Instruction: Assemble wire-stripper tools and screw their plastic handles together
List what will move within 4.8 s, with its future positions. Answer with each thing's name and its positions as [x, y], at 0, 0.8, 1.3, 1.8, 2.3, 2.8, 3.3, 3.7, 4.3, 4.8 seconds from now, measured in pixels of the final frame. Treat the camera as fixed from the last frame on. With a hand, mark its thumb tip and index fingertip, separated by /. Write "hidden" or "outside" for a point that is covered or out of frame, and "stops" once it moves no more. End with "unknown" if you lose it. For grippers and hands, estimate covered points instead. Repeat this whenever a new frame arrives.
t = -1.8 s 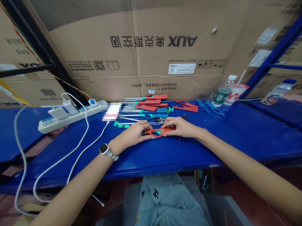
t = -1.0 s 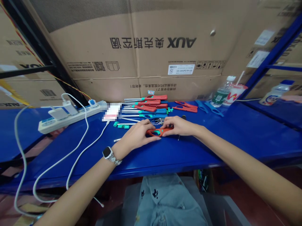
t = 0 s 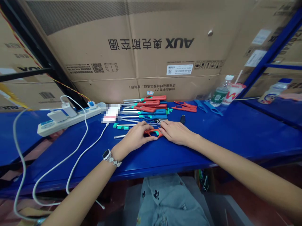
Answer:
red-handled tool with long metal tube: [149, 133] [149, 133] [150, 132] [149, 126] [150, 115] [151, 112] [160, 116] [149, 115] [147, 118] [145, 116]
left hand: [158, 139]/[155, 131] [154, 135]/[151, 133] [153, 135]/[152, 134] [152, 128]/[149, 121] [151, 106]/[155, 113] [162, 106]/[159, 113] [165, 117]/[162, 121] [150, 101]/[154, 108] [149, 116]/[151, 114] [151, 112]/[153, 110]
right hand: [159, 129]/[162, 129] [158, 136]/[166, 137] [158, 136]/[162, 134] [156, 129]/[158, 131] [152, 118]/[152, 126] [161, 113]/[167, 122] [163, 110]/[163, 113] [151, 125]/[153, 128] [158, 125]/[159, 127] [156, 124]/[156, 127]

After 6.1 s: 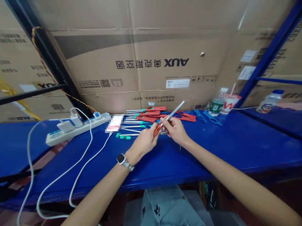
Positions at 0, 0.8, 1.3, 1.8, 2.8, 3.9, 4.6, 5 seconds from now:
red-handled tool with long metal tube: [159, 128] [158, 132] [157, 132] [127, 143] [144, 131] [143, 133] [144, 132] [149, 134]
small green plastic collar: hidden hidden hidden hidden [170, 116] [172, 120] [162, 126] [156, 129]
left hand: [160, 131]/[160, 130] [157, 136]/[154, 135] [156, 135]/[154, 136] [129, 144]/[126, 147] [143, 132]/[141, 135] [145, 134]/[143, 136] [148, 134]/[146, 137] [149, 135]/[149, 127]
right hand: [159, 118]/[161, 124] [156, 130]/[161, 133] [158, 130]/[161, 130] [149, 138]/[147, 137] [171, 112]/[167, 115] [172, 115]/[171, 118] [159, 124]/[164, 126] [154, 128]/[157, 130]

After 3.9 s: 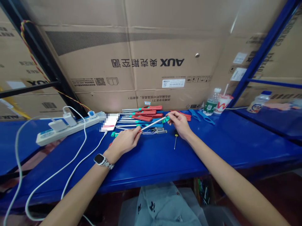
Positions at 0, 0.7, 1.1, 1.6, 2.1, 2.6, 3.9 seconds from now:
red-handled tool with long metal tube: [139, 132] [140, 131] [144, 132] [143, 134] [148, 129] [150, 117] [143, 130]
small green plastic collar: [167, 119] [157, 125] [151, 127] [147, 130] [150, 127] [145, 106] [135, 129]
left hand: [141, 132]/[138, 135] [144, 133]/[142, 136] [144, 134]/[145, 126] [146, 134]/[148, 126] [152, 131]/[154, 126] [147, 103]/[152, 110] [140, 131]/[134, 140]
right hand: [167, 114]/[167, 117] [155, 123]/[160, 124] [149, 127]/[153, 129] [146, 128]/[150, 129] [150, 126]/[151, 125] [148, 131]/[152, 131] [155, 136]/[150, 132]

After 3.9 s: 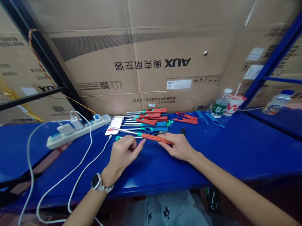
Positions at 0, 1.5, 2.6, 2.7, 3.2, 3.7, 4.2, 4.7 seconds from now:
red-handled tool with long metal tube: [147, 136] [142, 145] [146, 146] stops
black and yellow screwdriver: [183, 132] [181, 138] [136, 121] [136, 123] [137, 126] [157, 121] [168, 120] [167, 120]
small green plastic collar: [139, 134] hidden [136, 149] stops
left hand: [144, 138]/[138, 147] [173, 139]/[170, 140] [125, 125]/[126, 130] [125, 125]/[127, 130] [126, 128]/[126, 132] [138, 138]/[138, 136] [150, 136]/[150, 137] [146, 134]/[147, 136]
right hand: [160, 143]/[155, 137] [179, 138]/[180, 131] [131, 126]/[134, 127] [129, 128]/[133, 128] [128, 131]/[132, 130] [149, 125]/[151, 124] [160, 123]/[161, 122] [158, 123]/[160, 123]

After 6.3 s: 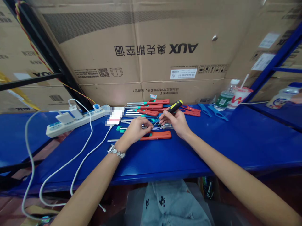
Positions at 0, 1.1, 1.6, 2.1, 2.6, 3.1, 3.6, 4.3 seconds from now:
black and yellow screwdriver: [173, 109] [175, 110] [171, 109] [170, 110] [168, 110] [169, 110] [167, 111] [170, 111]
left hand: [152, 127]/[153, 129] [162, 139]/[158, 135] [160, 139]/[156, 136] [161, 138]/[157, 135] [164, 118]/[162, 114] [175, 108]/[175, 109] [175, 100]/[173, 102] [178, 99]/[182, 103]
right hand: [163, 111]/[165, 113] [167, 111]/[170, 114] [162, 115]/[165, 115] [159, 117]/[163, 113] [159, 117]/[159, 112] [163, 117]/[162, 119] [158, 118]/[161, 116] [161, 119]/[163, 121]

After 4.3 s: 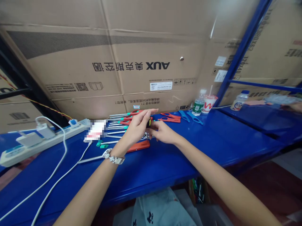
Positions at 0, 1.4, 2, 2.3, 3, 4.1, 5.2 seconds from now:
black and yellow screwdriver: [149, 123] [143, 121] [145, 122] [145, 122] [144, 122] [150, 125] [153, 117]
left hand: [154, 112]/[159, 115] [152, 113]/[152, 114] [153, 113]/[155, 113] [152, 112]/[154, 111] [147, 115]/[148, 114] [147, 148]/[143, 146] [147, 147]/[144, 145]
right hand: [141, 132]/[145, 132] [138, 133]/[148, 129] [140, 132]/[146, 129] [143, 131]/[146, 131] [141, 132]/[143, 132] [144, 133]/[148, 132] [146, 124]/[153, 127]

